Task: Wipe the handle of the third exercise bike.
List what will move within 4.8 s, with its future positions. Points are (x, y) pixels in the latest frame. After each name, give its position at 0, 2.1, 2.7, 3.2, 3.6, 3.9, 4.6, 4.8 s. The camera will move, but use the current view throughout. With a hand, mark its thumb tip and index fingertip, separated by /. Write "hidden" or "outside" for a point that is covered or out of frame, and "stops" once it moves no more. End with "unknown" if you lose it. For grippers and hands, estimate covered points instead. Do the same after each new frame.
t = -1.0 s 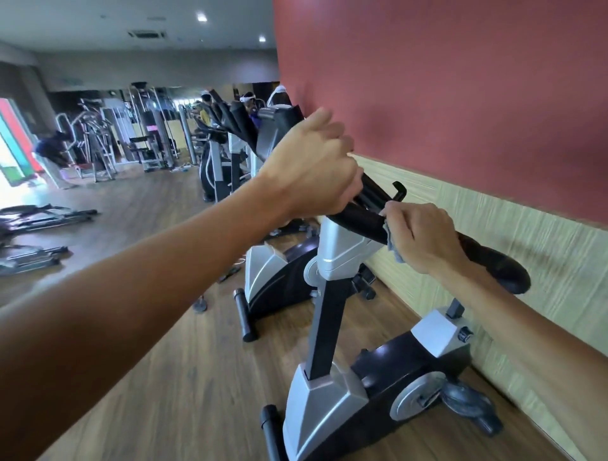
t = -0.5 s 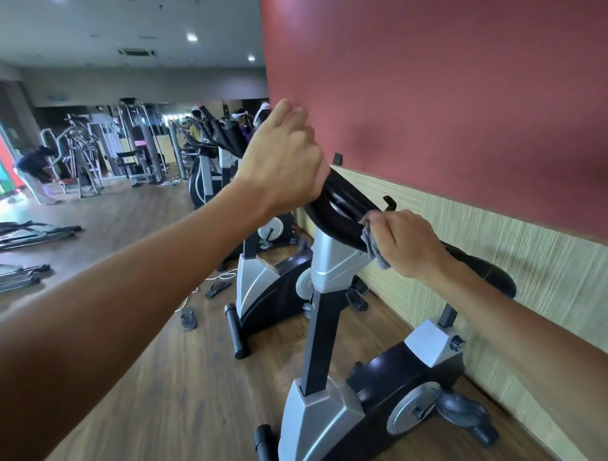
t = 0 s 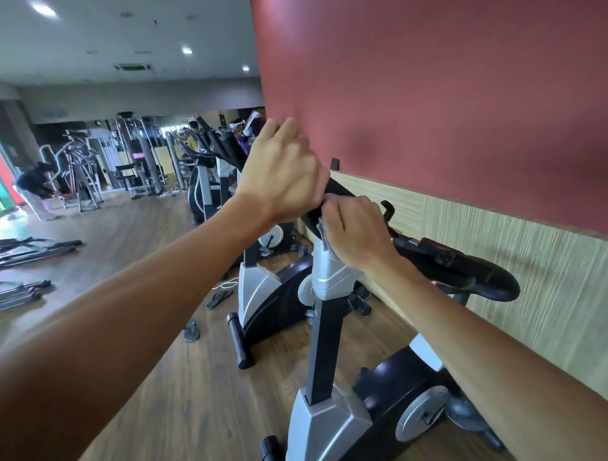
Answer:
small gray cleaning cloth: (323, 233) (286, 177) (342, 252) (386, 269) (437, 285) (429, 278) (454, 269) (421, 265)
left hand: (311, 161)/(288, 175) (262, 102)/(319, 130) (314, 163)/(314, 164) (365, 224)/(337, 229) (376, 262)/(353, 229) (407, 256)/(392, 255) (400, 253)/(382, 228) (390, 252)/(372, 228)
right hand: (332, 198)/(335, 231) (262, 163)/(309, 124) (327, 231)/(362, 203) (374, 257)/(409, 241) (427, 272)/(472, 272) (422, 269)/(458, 261) (470, 270)/(458, 258) (430, 262)/(430, 263)

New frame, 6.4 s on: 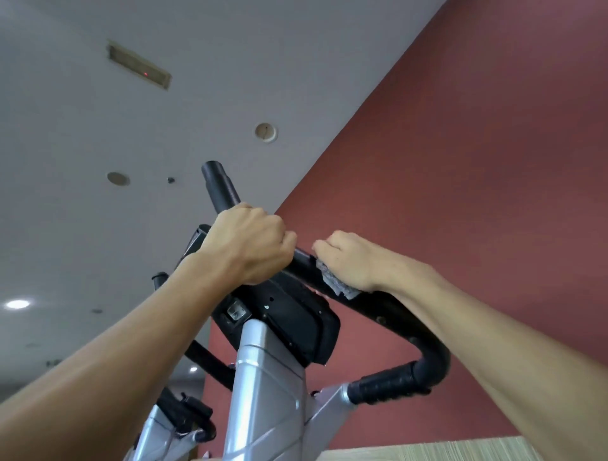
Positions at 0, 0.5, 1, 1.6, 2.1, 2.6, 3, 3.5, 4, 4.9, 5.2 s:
small gray cleaning cloth: (336, 280) (324, 269) (333, 263) hidden hidden (409, 312) (420, 352) (429, 359) (375, 357) (361, 372) (374, 375)
left hand: (289, 222)/(267, 245) (296, 237)/(284, 230) (289, 250)/(292, 235) (302, 257)/(292, 279) (291, 259)/(283, 282) (356, 281)/(350, 297) (358, 287)/(350, 294) (361, 288)/(350, 298) (365, 293)/(342, 285) (369, 309)/(349, 260) (372, 311)/(351, 262)
right hand: (318, 240)/(335, 273) (293, 252)/(313, 255) (304, 236)/(317, 271) (391, 246)/(346, 252) (379, 237)/(333, 240) (414, 302)/(387, 299) (440, 339)/(389, 359) (437, 350)/(389, 352) (384, 347)/(357, 355) (351, 354)/(365, 385) (368, 356)/(354, 372)

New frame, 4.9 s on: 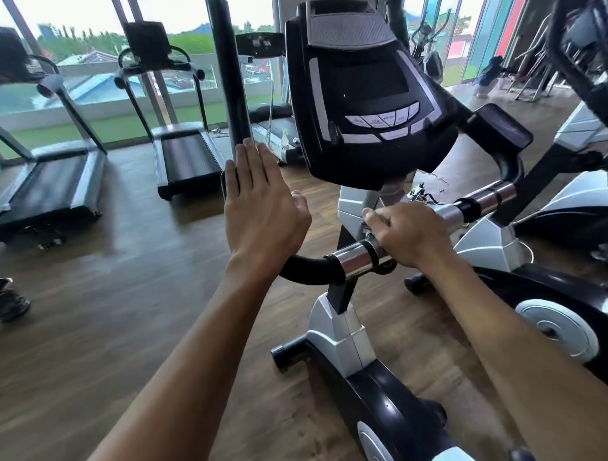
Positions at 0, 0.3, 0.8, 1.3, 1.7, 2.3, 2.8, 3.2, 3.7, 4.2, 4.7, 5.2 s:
small gray cleaning cloth: (371, 226) (383, 240) (301, 251) (260, 204) (226, 165) (227, 223) (224, 206) (223, 215) (235, 244) (102, 234) outside outside
left hand: (293, 190)/(255, 139) (297, 193)/(257, 142) (254, 179)/(240, 128) (230, 172)/(211, 132) (246, 135)/(251, 107) (241, 128)/(255, 110) (240, 130)/(253, 111) (238, 130)/(251, 111) (239, 132)/(244, 102) (52, 173)/(127, 199) outside unknown
right hand: (367, 206)/(384, 238) (390, 223)/(381, 220) (293, 247)/(305, 251) (303, 251)/(312, 239) (218, 164)/(248, 126) (218, 225)/(241, 176) (216, 210)/(239, 162) (216, 221)/(235, 168) (225, 250)/(232, 201) (122, 250)/(67, 182) outside outside

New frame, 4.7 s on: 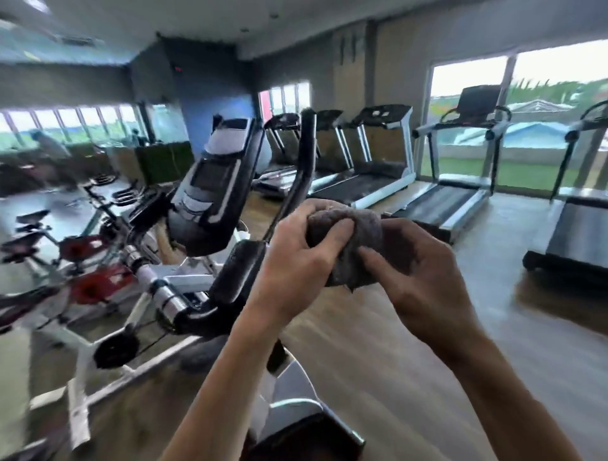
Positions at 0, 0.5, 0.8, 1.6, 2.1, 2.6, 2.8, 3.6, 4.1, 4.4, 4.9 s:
small gray cleaning cloth: (346, 245) (298, 179) (313, 165) (302, 149) (306, 157) (311, 164) (313, 167) (305, 141) (294, 207) hidden hidden
left hand: (347, 222)/(346, 211) (272, 148)/(279, 164) (306, 115)/(292, 125) (310, 138)/(301, 153) (304, 132)/(309, 156) (323, 114)/(300, 125) (328, 150)/(292, 146) (325, 127)/(299, 124) (314, 188)/(275, 197) (298, 170)/(289, 187) (273, 191)/(279, 211)
right hand: (357, 251)/(359, 232) (316, 178)/(301, 163) (326, 129)/(305, 106) (333, 132)/(297, 107) (332, 134)/(298, 104) (332, 140)/(301, 107) (331, 143)/(302, 108) (334, 147)/(305, 106) (329, 150)/(310, 116) (306, 144)/(282, 134) (290, 162)/(285, 166)

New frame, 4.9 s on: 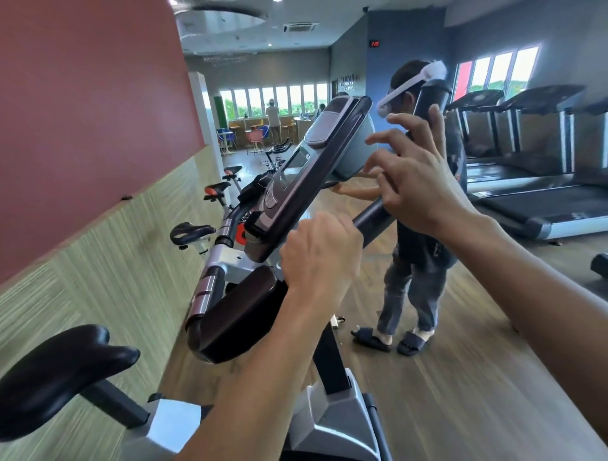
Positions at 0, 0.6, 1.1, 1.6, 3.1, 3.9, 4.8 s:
left hand: (331, 212)/(336, 242) (339, 202)/(335, 226) (230, 276)/(250, 293) (303, 235)/(294, 255) (396, 142)/(403, 198) (470, 125)/(431, 138) (439, 140)/(445, 109)
right hand: (378, 171)/(376, 174) (378, 170)/(372, 177) (318, 202)/(321, 201) (330, 205)/(318, 200) (438, 100)/(421, 75) (485, 63)/(445, 87) (458, 76)/(452, 81)

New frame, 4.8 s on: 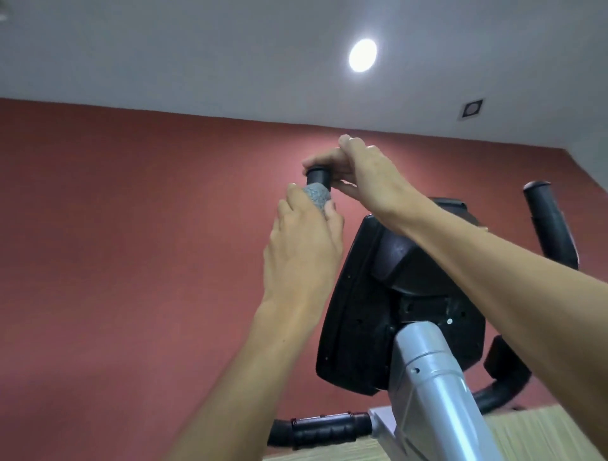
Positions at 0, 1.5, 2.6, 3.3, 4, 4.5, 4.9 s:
small gray cleaning cloth: (317, 196) (316, 255) (262, 394) (261, 379) (271, 357) (278, 314) (272, 355)
left hand: (327, 201)/(296, 187) (327, 254)/(292, 225) (269, 391)/(245, 354) (254, 373)/(247, 339) (264, 353)/(264, 328) (271, 310)/(283, 308) (276, 288)/(268, 330)
right hand: (345, 143)/(307, 166) (312, 164)/(309, 180) (236, 307)/(292, 296) (236, 312)/(296, 306) (235, 313)/(291, 308) (212, 293)/(223, 272) (293, 279)/(317, 276)

